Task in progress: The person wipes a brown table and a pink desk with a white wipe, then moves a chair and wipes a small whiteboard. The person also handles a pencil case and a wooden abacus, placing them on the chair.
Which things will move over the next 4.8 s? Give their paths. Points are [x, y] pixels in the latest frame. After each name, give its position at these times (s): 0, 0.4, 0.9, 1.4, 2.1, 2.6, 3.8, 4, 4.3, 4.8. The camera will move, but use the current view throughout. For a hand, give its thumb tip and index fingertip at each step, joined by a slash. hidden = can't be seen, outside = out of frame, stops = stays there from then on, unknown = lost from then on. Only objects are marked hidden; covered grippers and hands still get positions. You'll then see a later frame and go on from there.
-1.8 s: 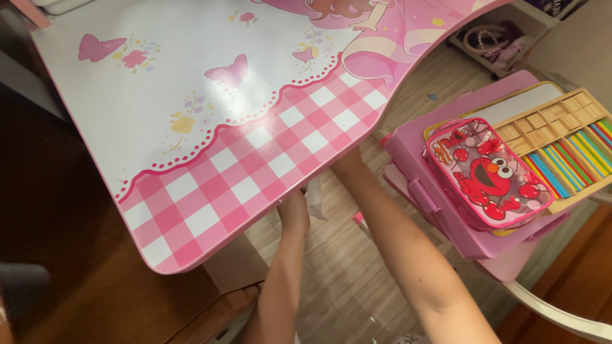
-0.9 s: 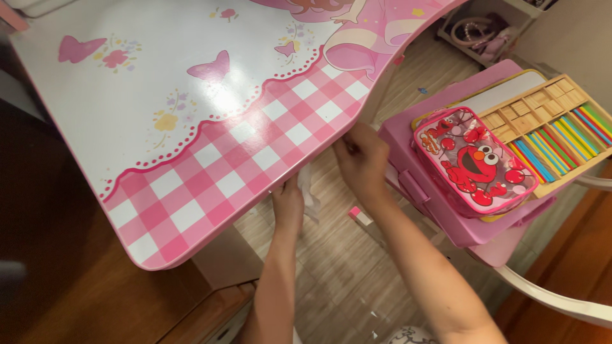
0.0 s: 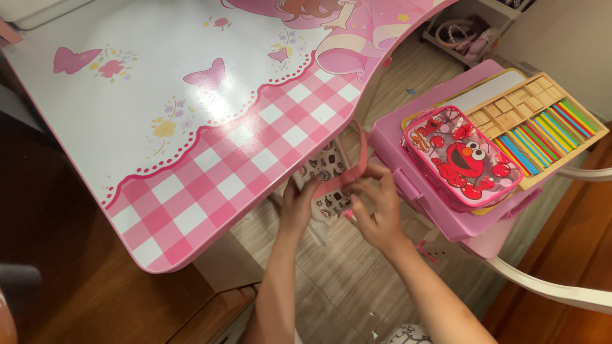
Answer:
white wipe: [318, 231] [323, 235] [336, 174] [415, 130] [418, 138] [440, 117] [375, 153] [364, 152] hidden hidden
patterned pencil case with pink handles: [327, 182] [341, 178] [413, 145] [570, 111] outside outside stops
left hand: [317, 178]/[312, 167] [321, 178]/[326, 174] [323, 158]/[339, 157] [404, 108]/[413, 108] [407, 105]/[415, 99] [426, 128]/[425, 100] [353, 153]/[350, 138] [353, 128]/[351, 111] [341, 86]/[337, 64] [363, 65]/[360, 42]
right hand: [356, 198]/[349, 189] [341, 205]/[346, 165] [427, 168]/[434, 131] outside outside [439, 152]/[460, 108] [399, 163]/[397, 118] [387, 151]/[385, 115] [390, 146]/[382, 121] [408, 156]/[397, 135]

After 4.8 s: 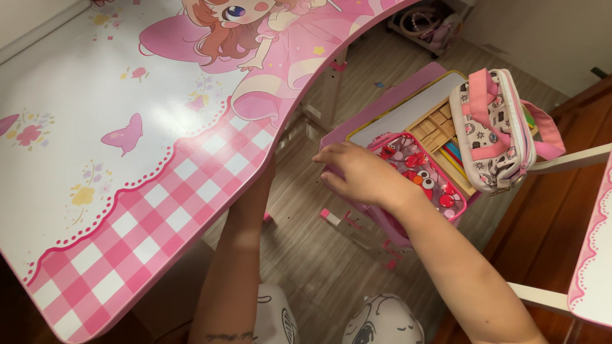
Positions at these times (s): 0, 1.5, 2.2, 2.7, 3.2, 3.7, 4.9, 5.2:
white wipe: hidden [339, 61] [353, 83] [471, 179] [446, 206] [379, 148] [406, 140] [317, 145]
red Elmo pouch: [421, 175] [421, 175] [421, 175] [409, 196] [398, 208] [404, 192] [377, 185] [394, 210]
left hand: [272, 108]/[268, 87] [330, 74]/[328, 55] [336, 105]/[345, 92] [401, 174]/[359, 152] [385, 188]/[362, 170] [336, 151]/[345, 133] [347, 166]/[329, 136] [362, 181]/[343, 142]
right hand: [325, 178]/[318, 159] [333, 151]/[327, 145] [356, 124]/[353, 114] [477, 181]/[482, 165] [456, 197]/[452, 188] [334, 212]/[350, 164] [436, 190]/[406, 155] [431, 191]/[393, 155]

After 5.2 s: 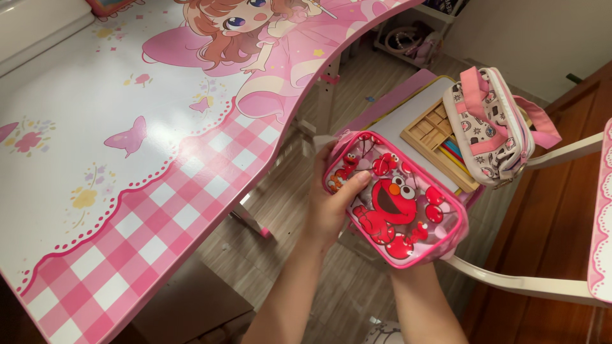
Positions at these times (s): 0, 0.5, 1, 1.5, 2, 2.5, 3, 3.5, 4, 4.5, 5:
white wipe: [320, 143] [407, 213] [379, 200] [304, 148] hidden hidden hidden hidden [459, 132] [525, 129] [494, 138]
patterned pencil case with pink handles: [489, 125] [489, 125] [489, 125] [489, 125] [489, 125] [489, 125] [489, 125] [489, 125] [489, 125] [487, 104] [415, 136]
red Elmo pouch: [395, 199] [350, 165] [326, 170] [296, 125] hidden hidden hidden hidden hidden hidden hidden
left hand: [364, 174]/[343, 141] [322, 148]/[300, 130] [296, 160]/[288, 154] [250, 176]/[261, 164] [252, 177]/[264, 164] [248, 178]/[256, 168] [246, 192]/[252, 181] [258, 187]/[262, 174] [296, 190]/[304, 182] [294, 189]/[303, 181] [302, 180]/[313, 170]
right hand: [428, 178]/[390, 149] [441, 183]/[391, 162] [367, 195]/[363, 182] [295, 136]/[292, 138] [268, 127]/[265, 127] [273, 153]/[269, 137] [247, 155]/[246, 144] [268, 161]/[267, 133] [457, 155]/[504, 125] [479, 133]/[528, 106] [479, 137]/[490, 123]

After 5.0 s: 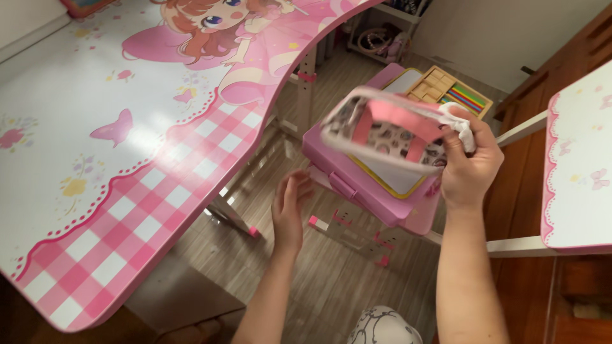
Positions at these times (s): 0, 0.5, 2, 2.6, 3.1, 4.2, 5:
white wipe: [459, 126] [398, 157] [379, 127] [372, 175] hidden hidden hidden
patterned pencil case with pink handles: [390, 131] [357, 202] [327, 188] [330, 212] [317, 223] [288, 138] hidden
left hand: [292, 181]/[302, 172] [331, 203]/[324, 150] [266, 164]/[282, 154] [270, 173]/[288, 170] [271, 178]/[280, 161] [238, 187]/[259, 177] [238, 187]/[264, 179]
right hand: [446, 127]/[454, 113] [395, 163]/[382, 147] [391, 141]/[390, 128] [358, 173]/[350, 147] [340, 214]/[304, 176] [285, 108]/[278, 102] [231, 124]/[230, 116]

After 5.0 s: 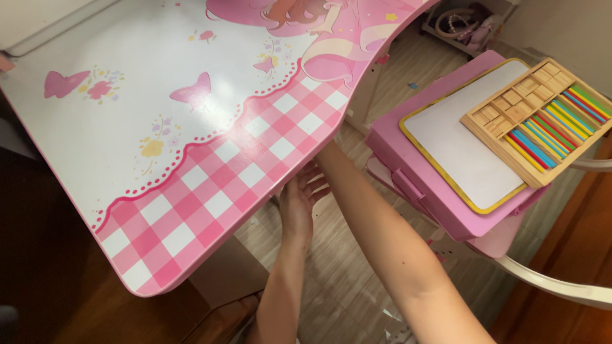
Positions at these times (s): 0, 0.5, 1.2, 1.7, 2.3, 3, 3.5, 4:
white wipe: hidden [351, 173] [514, 193] [525, 214] [561, 163] [469, 100] [536, 168] [534, 188]
wooden abacus tray with colored sticks: [539, 121] [539, 121] [530, 117] [524, 126] [533, 40] outside stops
small yellow-framed whiteboard: [464, 139] [464, 139] [464, 139] [464, 139] [464, 139] [464, 139] [464, 139] [505, 137]
left hand: [289, 169]/[315, 163] [297, 170]/[323, 165] [317, 176]/[338, 172] [318, 176]/[337, 172] [319, 178]/[336, 173] [322, 181]/[337, 176] stops
right hand: [288, 99]/[286, 90] [345, 141]/[348, 118] [534, 164]/[561, 159] [544, 176]/[551, 163] [593, 111]/[591, 87] [493, 46]/[463, 33] [540, 138]/[545, 125] [526, 161]/[554, 160]

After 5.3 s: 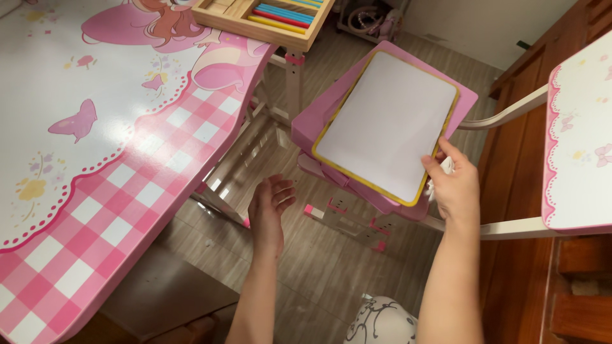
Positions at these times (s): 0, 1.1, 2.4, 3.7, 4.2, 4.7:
white wipe: [439, 175] [448, 180] [437, 206] hidden hidden hidden
small yellow-framed whiteboard: [386, 127] [391, 132] [412, 96] hidden hidden hidden
large pink plastic case: [378, 134] [378, 134] [385, 118] hidden hidden hidden
left hand: [265, 183]/[281, 177] [271, 162]/[275, 154] [319, 128]/[309, 124] unknown
right hand: [423, 158]/[436, 139] [445, 155]/[441, 145] [440, 172]/[428, 165] unknown

